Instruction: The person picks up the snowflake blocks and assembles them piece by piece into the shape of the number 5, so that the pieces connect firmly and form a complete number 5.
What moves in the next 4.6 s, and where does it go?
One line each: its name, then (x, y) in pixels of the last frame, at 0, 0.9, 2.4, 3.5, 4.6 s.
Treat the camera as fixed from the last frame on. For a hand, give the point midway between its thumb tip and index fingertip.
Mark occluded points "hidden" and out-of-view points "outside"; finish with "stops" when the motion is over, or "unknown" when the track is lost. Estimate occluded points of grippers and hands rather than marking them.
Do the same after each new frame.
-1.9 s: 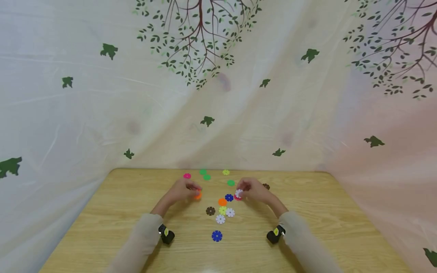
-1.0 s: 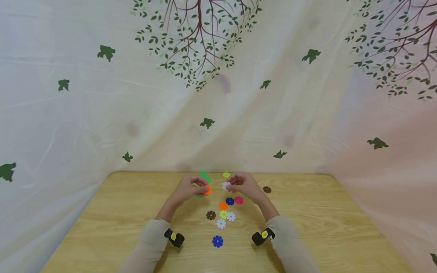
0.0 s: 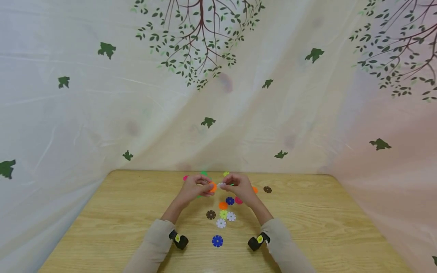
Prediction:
right hand: (222, 184) (224, 185) (223, 185) (238, 197) (240, 199)

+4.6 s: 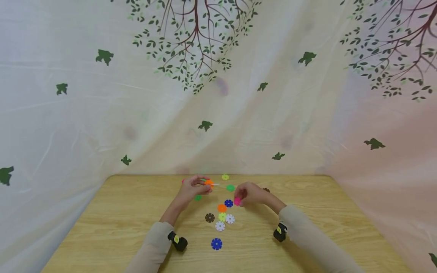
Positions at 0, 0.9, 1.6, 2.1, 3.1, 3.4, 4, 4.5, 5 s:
pink snowflake block: (237, 201) (233, 173) (224, 176) (223, 177) (221, 179) (221, 180) (220, 180) (216, 181) (210, 177)
right hand: (238, 202) (233, 171) (226, 174) (225, 176) (223, 178) (222, 179) (222, 178) (219, 179) (223, 196)

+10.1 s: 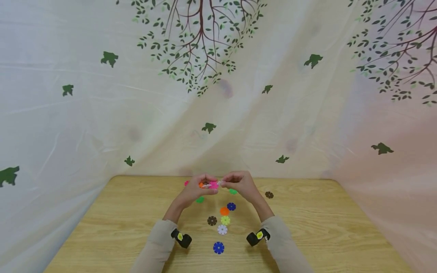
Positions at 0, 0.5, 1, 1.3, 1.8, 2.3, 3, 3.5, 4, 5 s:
right hand: (223, 183) (223, 184) (223, 184) (222, 184) (223, 184) (222, 184) (224, 186) (229, 194) (232, 204) (233, 207)

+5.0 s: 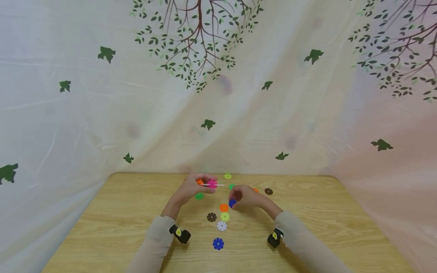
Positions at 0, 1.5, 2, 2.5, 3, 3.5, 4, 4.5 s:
blue snowflake block: (232, 203) (226, 176) (224, 176) (223, 178) (223, 178) (222, 179) (220, 180) (222, 177)
right hand: (232, 204) (228, 174) (226, 174) (225, 176) (225, 176) (223, 178) (222, 179) (224, 175)

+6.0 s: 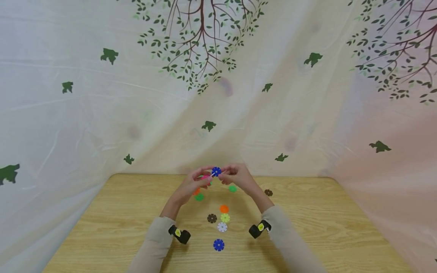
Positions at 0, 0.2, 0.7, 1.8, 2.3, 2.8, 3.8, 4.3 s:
orange snowflake block: (197, 191) (196, 190) (193, 188) (193, 188) (194, 186) (196, 185) (203, 182) (206, 182)
pink snowflake block: (206, 178) (203, 175) (199, 174) (200, 177) (201, 175) (202, 173) (208, 171) (211, 170)
white snowflake block: (212, 175) (209, 172) (204, 170) (203, 170) (202, 168) (203, 166) (209, 163) (212, 163)
blue snowflake block: (216, 171) (213, 168) (207, 165) (206, 165) (204, 163) (206, 160) (211, 157) (213, 156)
blue snowflake block: (218, 245) (218, 245) (218, 245) (214, 236) (214, 231) (212, 194) (210, 184) (212, 182)
left hand: (213, 173) (210, 170) (205, 166) (204, 166) (202, 164) (204, 162) (209, 158) (211, 158)
right hand: (220, 175) (219, 182) (216, 217) (213, 236) (213, 232) (211, 194) (211, 184) (213, 183)

